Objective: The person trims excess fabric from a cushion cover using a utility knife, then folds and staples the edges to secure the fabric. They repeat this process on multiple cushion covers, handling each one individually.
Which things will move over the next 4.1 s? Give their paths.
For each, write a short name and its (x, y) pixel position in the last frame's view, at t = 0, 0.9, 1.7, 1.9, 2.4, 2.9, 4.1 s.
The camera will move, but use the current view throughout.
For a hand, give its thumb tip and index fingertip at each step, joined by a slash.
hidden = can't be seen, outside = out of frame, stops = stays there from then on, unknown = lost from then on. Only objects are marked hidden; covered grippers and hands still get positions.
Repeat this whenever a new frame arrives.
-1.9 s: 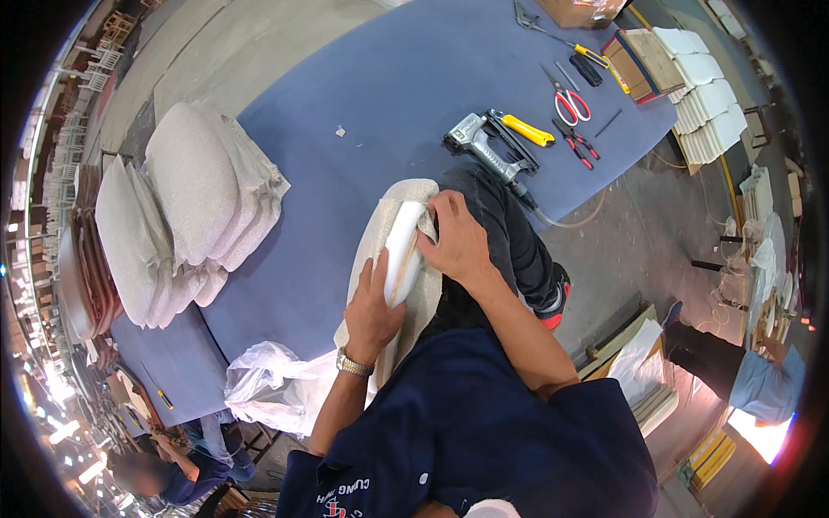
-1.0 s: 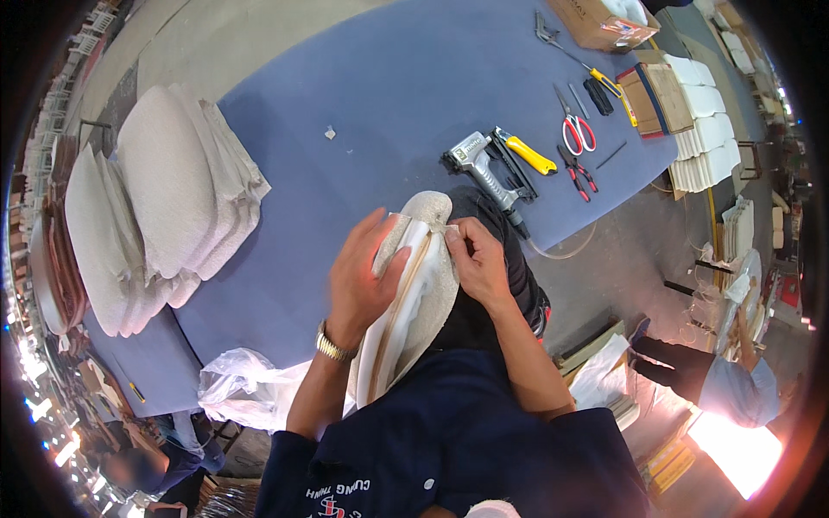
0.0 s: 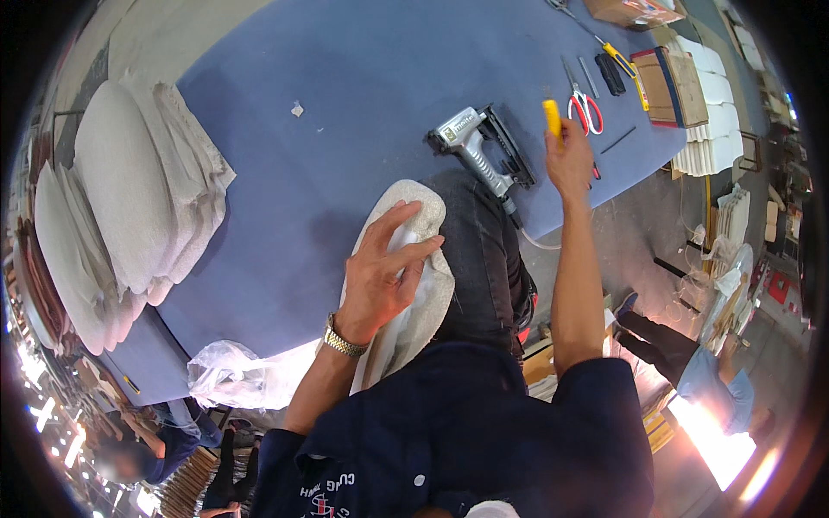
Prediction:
beige fabric-covered cushion panel: (404, 285) (397, 299) (387, 302) (386, 301) (382, 300) (382, 299) (389, 296)
yellow utility knife: (553, 120) (469, 265) (422, 299) (418, 294) (417, 290) (421, 292) (453, 295)
left hand: (413, 252)/(432, 239) (406, 232)/(404, 226) (404, 228)/(404, 220) (400, 224)/(400, 218) (399, 223)/(399, 217) (399, 222)/(400, 217) (392, 203)/(392, 200)
right hand: (547, 134)/(556, 122) (453, 260)/(459, 235) (412, 260)/(413, 264) (408, 260)/(412, 265) (403, 259)/(407, 256) (404, 259)/(406, 259) (428, 275)/(443, 261)

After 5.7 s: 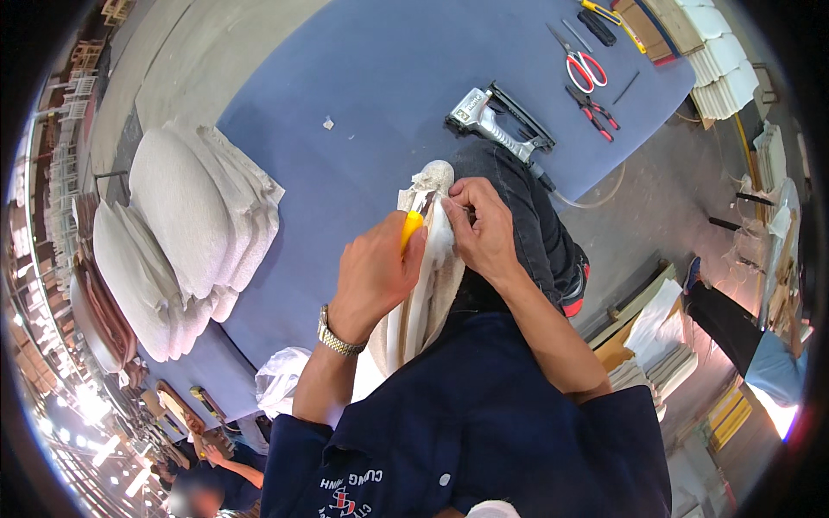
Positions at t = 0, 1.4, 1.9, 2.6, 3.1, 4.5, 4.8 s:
yellow utility knife: (407, 233) (422, 205) (434, 211) (426, 211) (429, 210) (433, 215) (435, 207)
left hand: (423, 232)/(405, 234) (433, 209)/(414, 212) (443, 218)/(424, 221) stops
right hand: (449, 202)/(458, 203) (460, 195)/(469, 197) (472, 185)/(477, 190) (461, 197)/(474, 190) (456, 190)/(471, 187) (468, 187)/(474, 184) (466, 188)/(472, 185)

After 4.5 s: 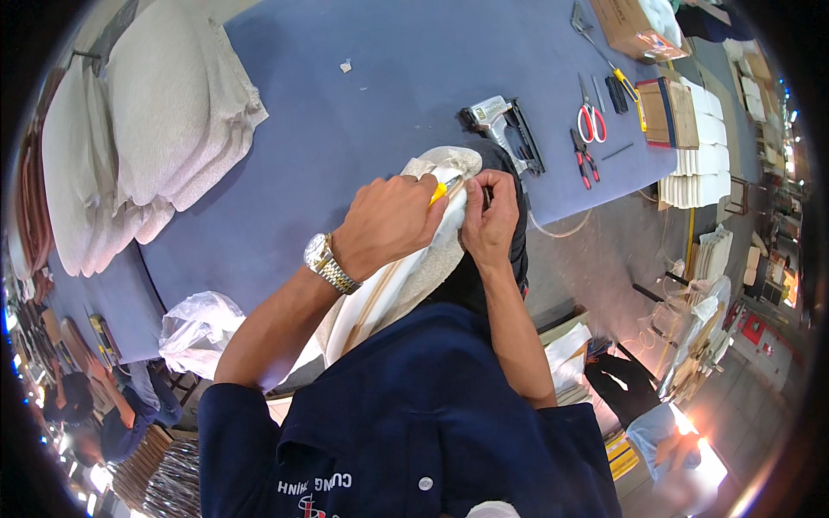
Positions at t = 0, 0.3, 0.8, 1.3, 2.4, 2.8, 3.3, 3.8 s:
yellow utility knife: (434, 196) (433, 191) (439, 189) (436, 199) (443, 192) (442, 193) (443, 188) (451, 189)

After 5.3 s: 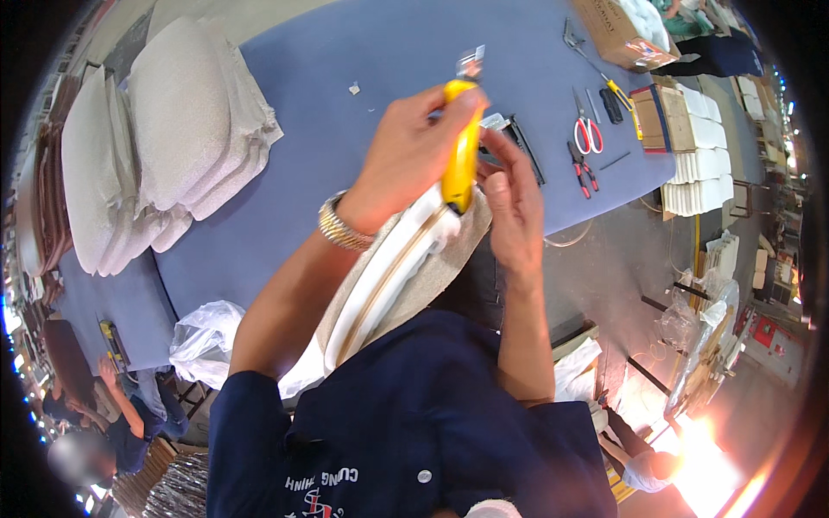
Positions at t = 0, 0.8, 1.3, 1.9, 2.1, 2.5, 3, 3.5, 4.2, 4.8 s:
beige fabric-covered cushion panel: (402, 265) (409, 236) (387, 252) (377, 232) (383, 246) (383, 242) (381, 230) (388, 223) (381, 190) (372, 182)
yellow utility knife: (461, 140) (551, 156) stops
left hand: (478, 101)/(480, 119) (411, 275)/(393, 213) (381, 232)/(376, 189) (384, 186)/(389, 154) (397, 196)/(390, 153) (406, 172)/(405, 125) (405, 149)/(401, 108) (410, 144)/(404, 107) (381, 89)/(387, 68) (365, 79)/(375, 67)
right hand: (483, 173)/(499, 131) (470, 216)/(471, 200) (443, 189)/(447, 190) (427, 153)/(431, 160) (405, 171)/(434, 160) (415, 161)/(433, 147) (412, 146)/(428, 134) (418, 140)/(431, 135) (380, 105)/(403, 83) (378, 95)/(389, 78)

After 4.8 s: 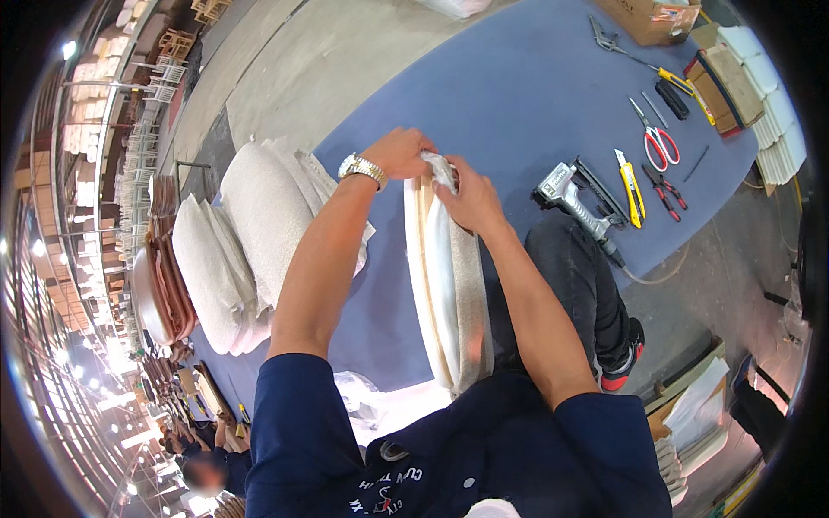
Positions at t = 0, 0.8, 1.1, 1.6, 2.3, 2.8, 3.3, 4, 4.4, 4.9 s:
beige fabric-covered cushion panel: (448, 275) (441, 276) (444, 278) (426, 295) (454, 344) (448, 354) (462, 325) (481, 327) (477, 322) (472, 322)
left hand: (424, 171)/(431, 153) (418, 175)/(423, 155) (423, 194)/(400, 159) (367, 287)/(348, 272) (425, 381)/(418, 368) (424, 362)/(416, 353) (456, 366)/(427, 371) (426, 366)/(422, 363) (427, 364)/(426, 360) (429, 359)/(418, 355)
right hand: (439, 185)/(445, 163) (426, 176)/(429, 168) (430, 176)/(436, 165) (428, 293)/(426, 270) (454, 379)/(424, 344) (431, 378)/(390, 367) (467, 343)/(435, 352) (435, 350)/(422, 351) (429, 346)/(421, 347) (435, 358)/(428, 362)

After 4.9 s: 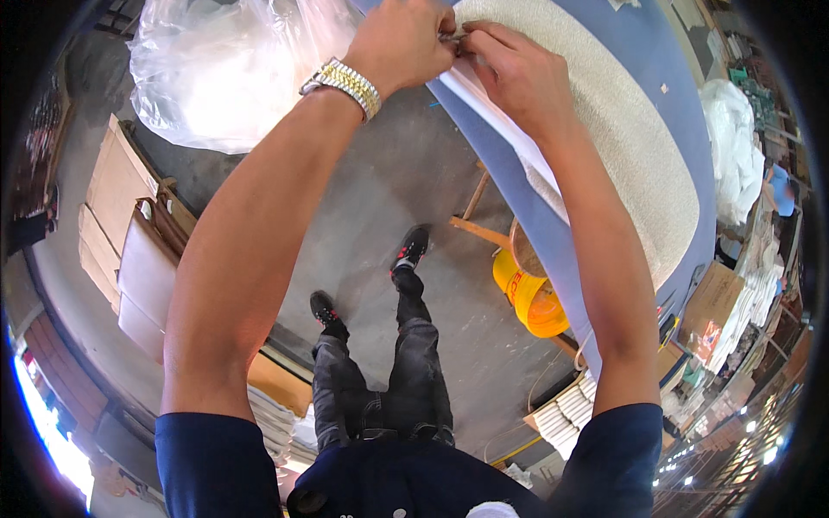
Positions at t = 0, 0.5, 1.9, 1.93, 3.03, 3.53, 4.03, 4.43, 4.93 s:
beige fabric-covered cushion panel: (589, 136) (592, 148) (586, 136) (584, 131) (579, 135) (582, 140) (582, 140) (571, 130) (587, 136)
left hand: (448, 46)/(440, 28) (454, 51)/(445, 31) (451, 69)/(450, 51) (450, 70)/(451, 53) (447, 66)/(437, 47) (441, 67)/(431, 52) (454, 72)/(446, 55) (451, 62)/(444, 47) (457, 73)/(444, 54)
right hand: (473, 57)/(466, 44) (481, 52)/(480, 44) (472, 69)/(480, 58) (474, 69)/(481, 58) (454, 70)/(457, 66) (446, 62)/(455, 58) (266, 304)/(269, 305) (358, 233)/(375, 235) (475, 80)/(500, 71)

